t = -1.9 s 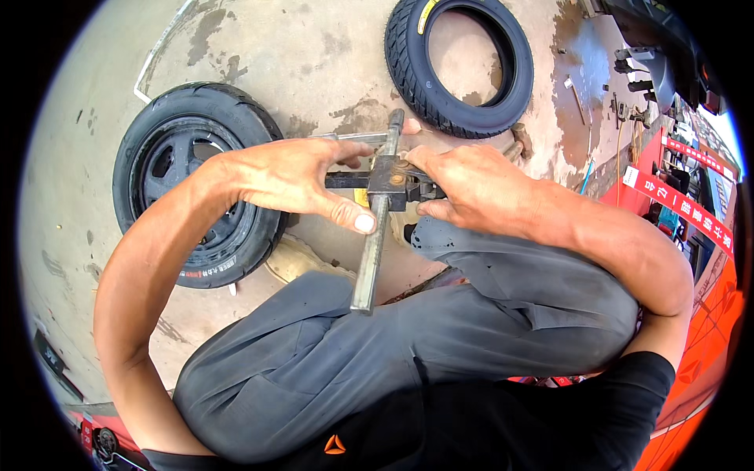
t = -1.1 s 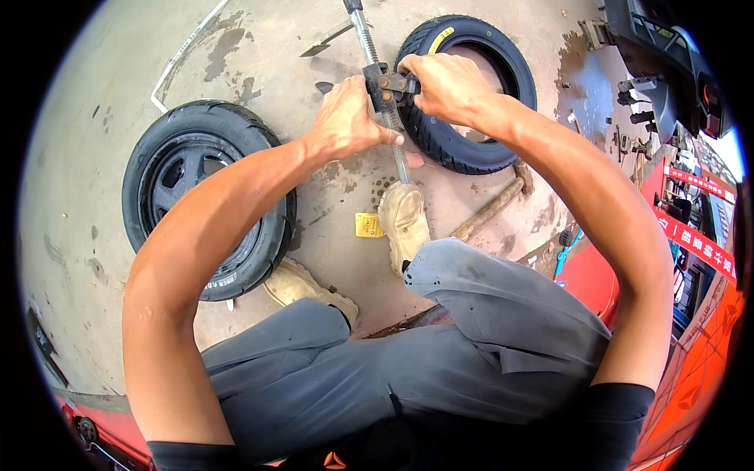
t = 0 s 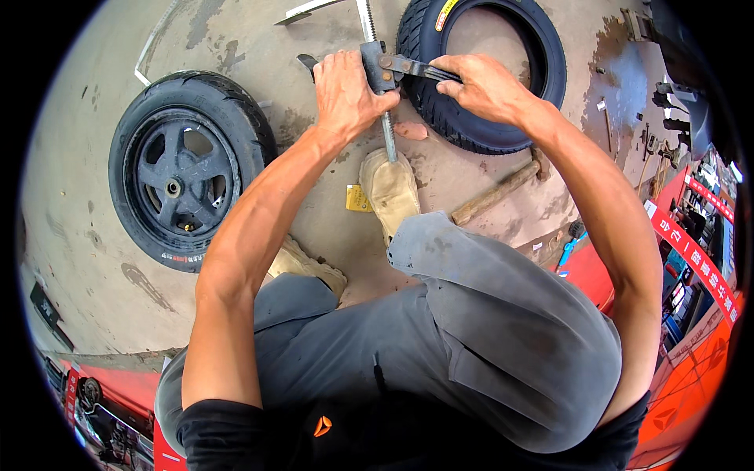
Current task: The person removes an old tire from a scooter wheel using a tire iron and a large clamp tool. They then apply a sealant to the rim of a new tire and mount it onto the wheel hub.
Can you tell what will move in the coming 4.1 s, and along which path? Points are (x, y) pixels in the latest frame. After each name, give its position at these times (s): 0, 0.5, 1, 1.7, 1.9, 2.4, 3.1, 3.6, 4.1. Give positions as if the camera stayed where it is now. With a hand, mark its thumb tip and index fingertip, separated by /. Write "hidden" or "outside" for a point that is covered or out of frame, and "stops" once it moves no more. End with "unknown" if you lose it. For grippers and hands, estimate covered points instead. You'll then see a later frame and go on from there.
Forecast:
large metal clamp tool: (377, 67) (368, 66) (373, 98) (381, 109) (382, 120) (397, 89) (417, 45) (253, 179) (188, 169)
scooter wheel with old tire: (188, 173) (188, 173) (188, 173) (188, 173) (188, 173) (188, 173) (178, 172) (164, 185) (168, 185)
left hand: (390, 91)/(363, 62) (384, 90)/(354, 60) (378, 155)/(356, 87) (379, 162)/(359, 111) (379, 160)/(359, 124) (239, 260)/(226, 201) (238, 230)/(192, 180) (225, 245)/(168, 203) (237, 244)/(183, 204)
right hand: (442, 86)/(436, 66) (431, 87)/(422, 72) (420, 132)/(418, 109) (405, 144)/(414, 118) (402, 145)/(407, 108) (431, 120)/(414, 67) (429, 99)/(467, 78) (259, 272)/(286, 142) (190, 249)/(229, 147)

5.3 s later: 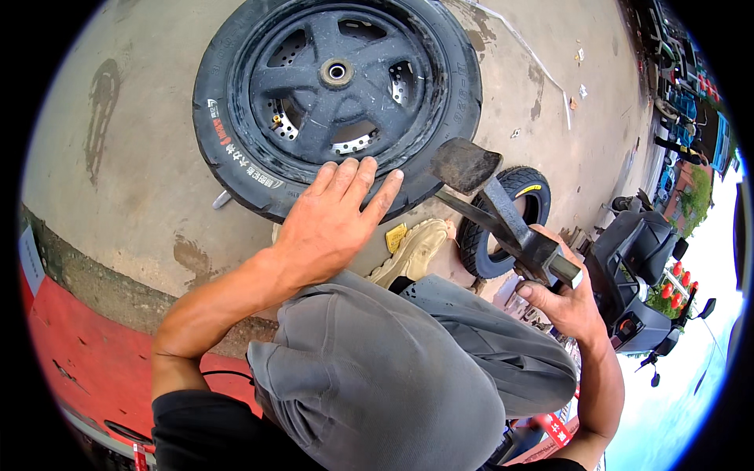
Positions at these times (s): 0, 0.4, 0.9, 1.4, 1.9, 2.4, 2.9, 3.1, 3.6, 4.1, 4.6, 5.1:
large metal clamp tool: (533, 250) (534, 247) (491, 220) (479, 222) (478, 217) (473, 207) (466, 217) (469, 219) (473, 224) (473, 236) stops
left hand: (356, 215)/(397, 171) (391, 232)/(429, 151) (560, 316)/(587, 282) (554, 319)/(586, 280) (560, 319)/(580, 286) (559, 313)/(576, 284) (553, 316)/(568, 293) (553, 317)/(569, 293) (555, 324)/(572, 299) (389, 189)/(370, 134) (351, 220)/(395, 142) (348, 229)/(404, 153)
right hand: (514, 295)/(526, 231) (517, 291)/(528, 231) (526, 309)/(527, 286) (528, 304)/(528, 291) (519, 284)/(518, 272) (514, 271)/(513, 261) (508, 267)/(507, 258) (506, 262)/(505, 254) (503, 263)/(502, 257) (464, 259)/(461, 255) (454, 256)/(461, 213) (475, 269)/(476, 232)

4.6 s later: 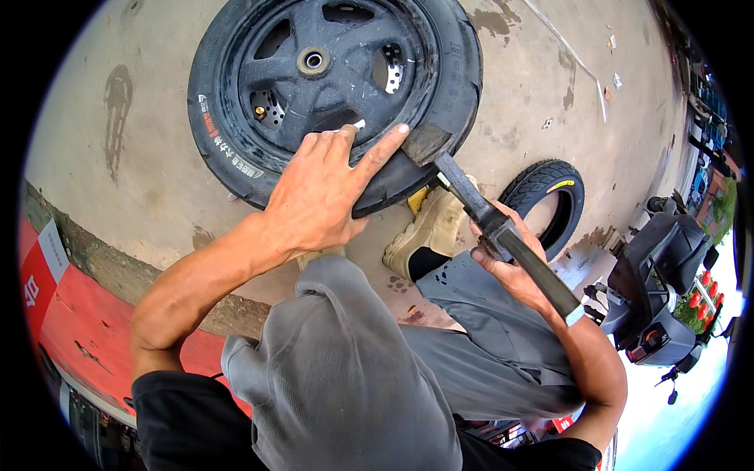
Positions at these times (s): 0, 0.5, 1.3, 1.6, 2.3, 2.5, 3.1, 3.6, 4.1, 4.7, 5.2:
large metal clamp tool: (497, 231) (498, 234) (505, 241) (497, 248) (462, 234) (439, 227) (405, 218) (417, 193) (456, 225) (484, 215) (493, 210)
scooter wheel with old tire: (332, 85) (326, 90) (331, 87) (336, 87) (339, 90) (333, 86) (323, 78) (319, 65) (318, 66) (234, 49) (248, 45)
left hand: (358, 212)/(401, 126) (355, 221)/(411, 138) (365, 216)/(414, 131) (362, 216)/(414, 135) (357, 214)/(408, 130) (350, 212)/(381, 118) (341, 210)/(365, 114) (335, 204)/(350, 99) (357, 207)/(329, 86) (253, 145)/(250, 88) (278, 111)/(268, 86)
right hand: (471, 256)/(482, 207) (494, 272)/(498, 230) (500, 270)/(502, 261) (505, 290)/(508, 280) (476, 251)/(482, 234) (471, 248)/(477, 237) (437, 233)/(463, 214) (462, 252)/(475, 236) (473, 274)/(480, 269) (479, 279)/(475, 266) (480, 278)/(475, 262)

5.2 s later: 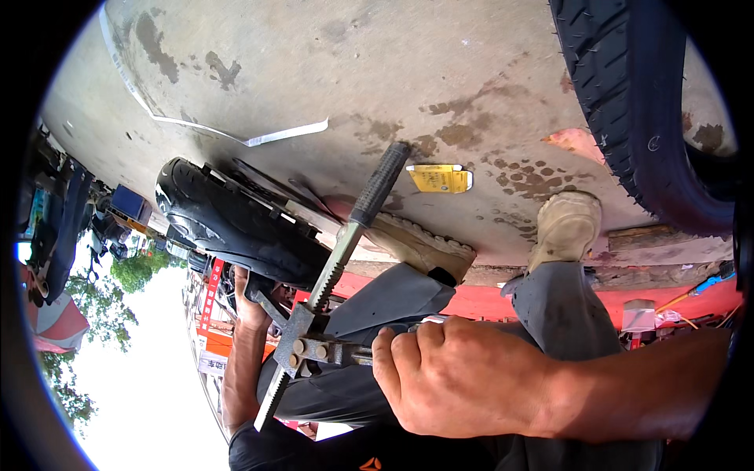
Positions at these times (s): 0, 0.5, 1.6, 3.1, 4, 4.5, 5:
large metal clamp tool: (298, 339) (298, 340) (343, 306) (335, 259) (272, 410) (274, 406) outside
scooter wheel with old tire: (239, 224) (239, 229) (256, 201) (242, 225) (254, 248) stops
left hand: (262, 269)/(257, 245) (255, 269)/(259, 252) (295, 259)/(252, 211) (305, 291)/(248, 271) (201, 382)/(242, 381) (218, 385)/(250, 378) (321, 333)/(327, 317)
right hand: (417, 362)/(413, 340) (420, 370)/(408, 339) (443, 336)/(414, 317) (414, 269)/(433, 256) (305, 432)/(317, 432) (302, 434)/(308, 436) unknown

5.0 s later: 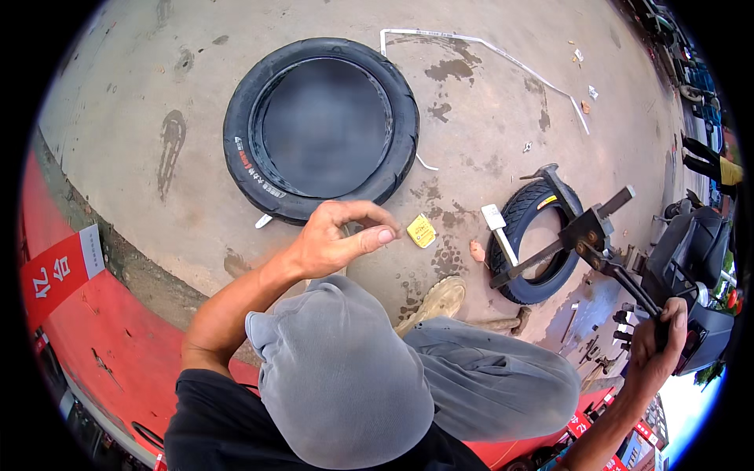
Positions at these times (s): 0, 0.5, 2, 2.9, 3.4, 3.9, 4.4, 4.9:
large metal clamp tool: (586, 232) (617, 310) hidden hidden hidden hidden hidden hidden
scooter wheel with old tire: (320, 130) (291, 122) (488, 96) (494, 110) (465, 203) (428, 183) (432, 154) (432, 154)
dark flat tire iron: hidden hidden (324, 157) (324, 157) (324, 157) (324, 157) (324, 157) (284, 163)
shiny flat tire iron: (264, 220) (264, 220) (264, 220) (264, 220) (264, 220) (264, 220) (264, 220) (305, 157)
left hand: (382, 231)/(383, 227) (239, 171)/(250, 167) (493, 85)/(523, 53) (435, 109)/(432, 40) (348, 225)/(384, 168) (332, 196)/(364, 185) (300, 193)/(287, 176) (273, 185)/(262, 177)
right hand: (682, 311)/(665, 318) (648, 368)/(638, 367) (545, 120)/(566, 83) (545, 167)/(574, 136) (504, 239)/(539, 207) (480, 231)/(488, 210) (500, 212)/(502, 197) (491, 245)/(491, 229)

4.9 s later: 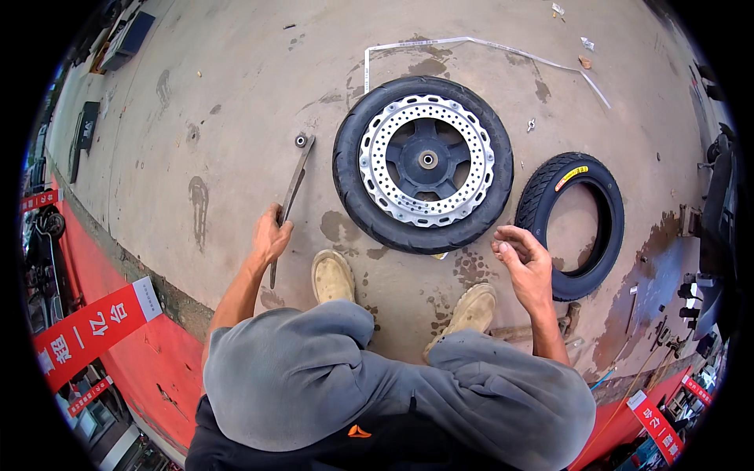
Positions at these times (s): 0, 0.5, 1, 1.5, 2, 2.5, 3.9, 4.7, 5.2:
scooter wheel with old tire: (423, 165) (423, 165) (427, 164) (399, 161) (380, 169) (359, 173) (381, 198) (388, 194) (380, 185)
dark flat tire iron: (289, 205) (451, 257) (540, 265) (557, 246) (552, 232) (554, 227) (451, 123) (412, 137) (383, 186)
shiny flat tire iron: (291, 198) (454, 261) (487, 286) (524, 274) (527, 249) (520, 236) (474, 153) stops
left hand: (290, 225)/(280, 219) (430, 283)/(431, 281) (433, 229)/(424, 203) (370, 120)/(393, 147) (283, 103)/(298, 98) (309, 160)/(281, 149) (353, 123)/(334, 123) (357, 116)/(337, 115) (381, 143)/(361, 99)
right hand: (500, 245)/(499, 228) (464, 223)/(446, 226) (570, 227)/(550, 251) (568, 227)/(551, 250) (542, 218)/(533, 224) (544, 210)/(537, 228) (476, 129)/(492, 128) (424, 163)/(441, 191) (370, 206)/(395, 229)

